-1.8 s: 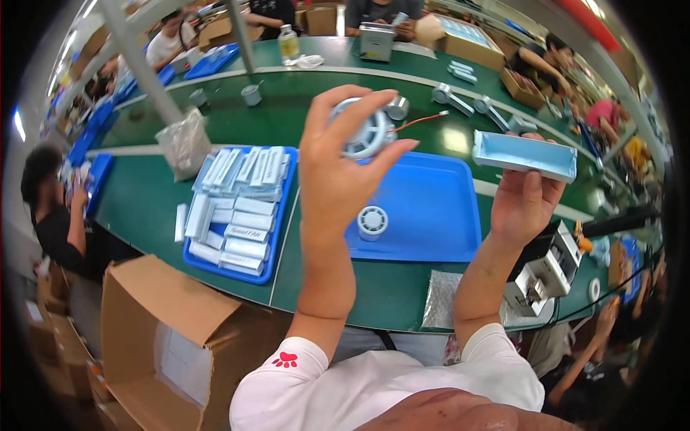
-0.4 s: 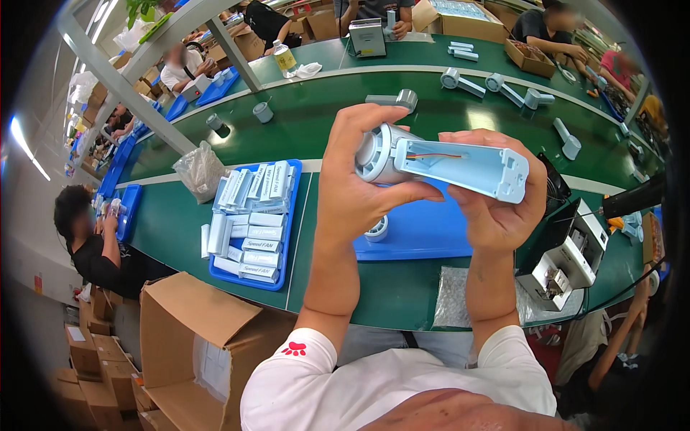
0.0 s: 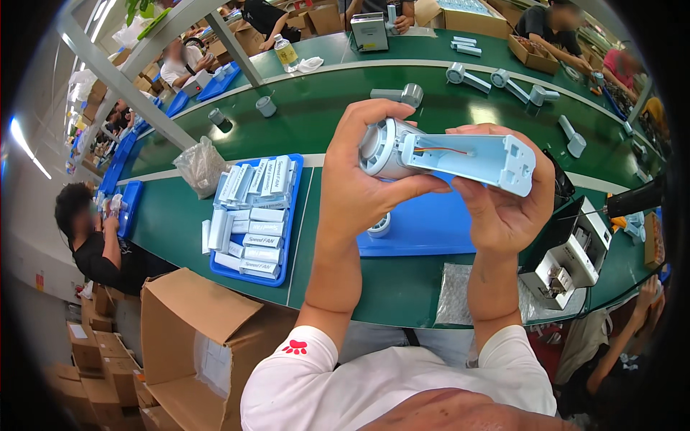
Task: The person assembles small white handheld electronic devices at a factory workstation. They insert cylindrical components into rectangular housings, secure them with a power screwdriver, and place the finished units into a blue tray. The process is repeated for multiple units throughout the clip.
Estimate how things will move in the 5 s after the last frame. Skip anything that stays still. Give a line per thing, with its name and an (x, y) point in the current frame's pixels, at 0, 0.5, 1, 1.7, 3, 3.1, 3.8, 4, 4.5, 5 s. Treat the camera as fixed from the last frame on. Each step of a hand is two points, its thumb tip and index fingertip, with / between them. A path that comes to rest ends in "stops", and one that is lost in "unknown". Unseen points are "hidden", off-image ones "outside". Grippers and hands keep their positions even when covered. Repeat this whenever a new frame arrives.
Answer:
pale blue cylindrical fan head: (387, 149) (397, 148) (397, 148) (381, 148) (362, 162) (362, 162) (362, 162) (362, 162) (362, 162) hidden
pale blue rectangular handle housing: (469, 159) (473, 153) (461, 156) (396, 105) (360, 129) stops
pale blue cylindrical fan head: (379, 225) (379, 225) (379, 225) (379, 225) (379, 225) (379, 225) (379, 225) (381, 211) (366, 116) (397, 129)
pale blue rectangular handle housing: hidden hidden hidden hidden (219, 211) (229, 201) (493, 102) (506, 111) (518, 111) (539, 143)
left hand: (431, 180)/(402, 109) (445, 179)/(417, 109) (440, 160)/(413, 109) (396, 143)/(377, 121) (235, 210)/(217, 202) (241, 205)/(223, 195) (392, 234)/(370, 206) (399, 229)/(374, 199) (348, 118)/(345, 84) (429, 127)/(397, 93)
right hand: (451, 185)/(500, 132) (451, 179)/(495, 128) (434, 182)/(483, 130) (433, 144)/(458, 86) (399, 214)/(383, 174) (394, 216)/(377, 178) (476, 125)/(481, 94) (504, 127)/(494, 90) (553, 119)/(527, 76) (532, 164)/(532, 86)

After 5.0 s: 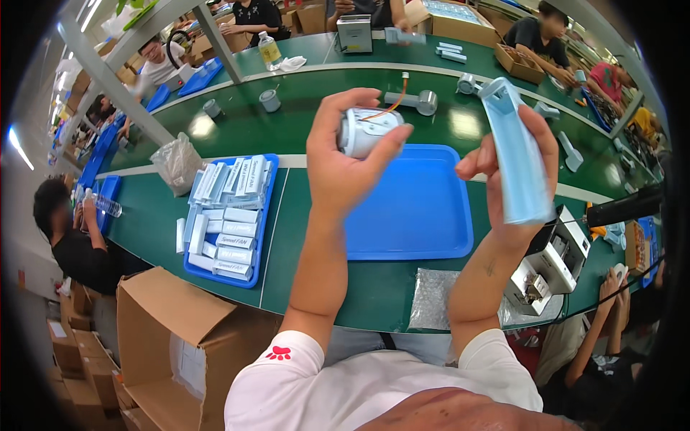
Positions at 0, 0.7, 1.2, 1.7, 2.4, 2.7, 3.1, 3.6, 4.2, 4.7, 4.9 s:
pale blue cylindrical fan head: (370, 133) (401, 164) (386, 150) (386, 151) (394, 161) (385, 153) (377, 154) (366, 166) (373, 162) (365, 162) (365, 162)
pale blue rectangular handle housing: (516, 151) (509, 119) (501, 126) (465, 149) (464, 163) (451, 163) (436, 166) (404, 136) (368, 132) (359, 130) (359, 130)
left hand: (403, 132)/(372, 96) (435, 203)/(420, 115) (427, 178)/(396, 96) (431, 188)/(402, 95) (430, 192)/(420, 111) (425, 174)/(402, 101) (423, 162)/(399, 109) (386, 184)/(376, 131) (386, 162)/(360, 149) (176, 170)/(162, 166) (166, 223)/(153, 227)
right hand: (508, 172)/(513, 93) (531, 122)/(484, 110) (521, 131)/(479, 112) (449, 173)/(451, 138) (435, 185)/(437, 156) (416, 185)/(425, 150) (407, 189)/(417, 148) (394, 163)/(404, 116) (430, 146)/(436, 92) (425, 155)/(420, 112) (413, 167)/(408, 120)

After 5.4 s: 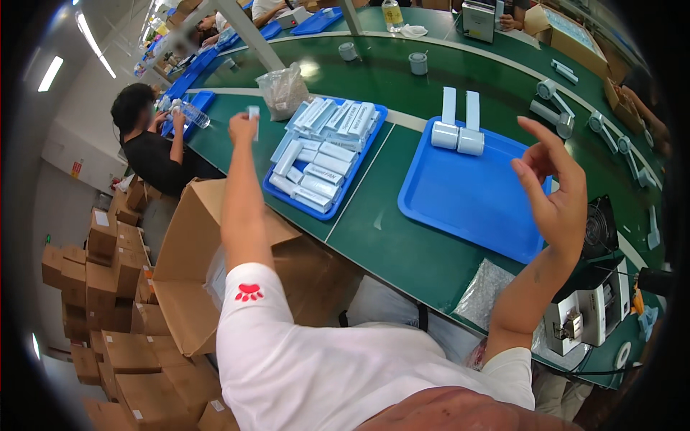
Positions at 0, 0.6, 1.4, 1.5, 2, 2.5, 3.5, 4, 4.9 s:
pale blue cylindrical fan head: (418, 62) (418, 62) (449, 42) (457, 48) (500, 109) (503, 116) (510, 127) (515, 125) (507, 116)
pale blue rectangular handle housing: (253, 122) (516, 125) (578, 132) (570, 131) (595, 188) (573, 158) (568, 153) (568, 152) (549, 133)
left hand: (259, 116)/(251, 117) (492, 77)/(504, 75) (462, 52)/(445, 25) (470, 62)/(453, 26) (519, 124)/(507, 90) (524, 149)/(515, 98) (525, 173)/(526, 116) (527, 171)/(536, 111) (530, 154)/(531, 98)
right hand: (515, 165)/(521, 123) (520, 150)/(522, 108) (557, 139)/(582, 115) (547, 142)/(579, 117) (554, 192)/(610, 171) (533, 165)/(574, 135) (535, 171)/(574, 131) (532, 169)/(566, 139) (514, 160)/(560, 136)

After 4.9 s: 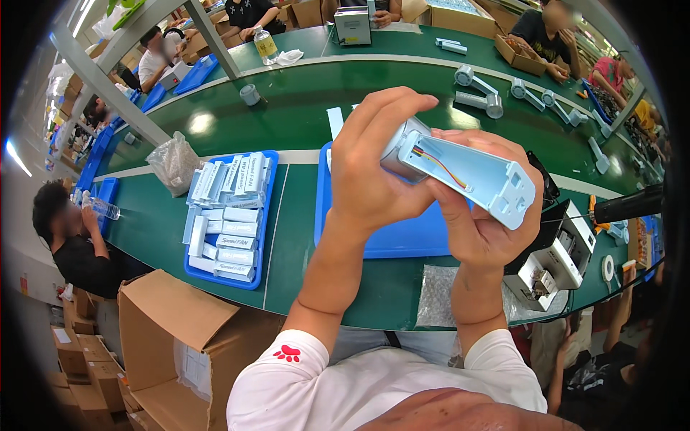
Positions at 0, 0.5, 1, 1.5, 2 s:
pale blue cylindrical fan head: (403, 150) (385, 160) (418, 155) (396, 163) (396, 163)
pale blue rectangular handle housing: (467, 176) (422, 126) (425, 120) (390, 129) (390, 129)
left hand: (442, 161)/(429, 101) (402, 175)/(382, 125) (433, 158)/(402, 134) (390, 153)/(367, 130) (200, 214)/(198, 216)
right hand: (425, 184)/(475, 141) (427, 146)/(461, 84) (470, 155)/(497, 92) (506, 148)/(513, 98) (476, 166)/(477, 122)

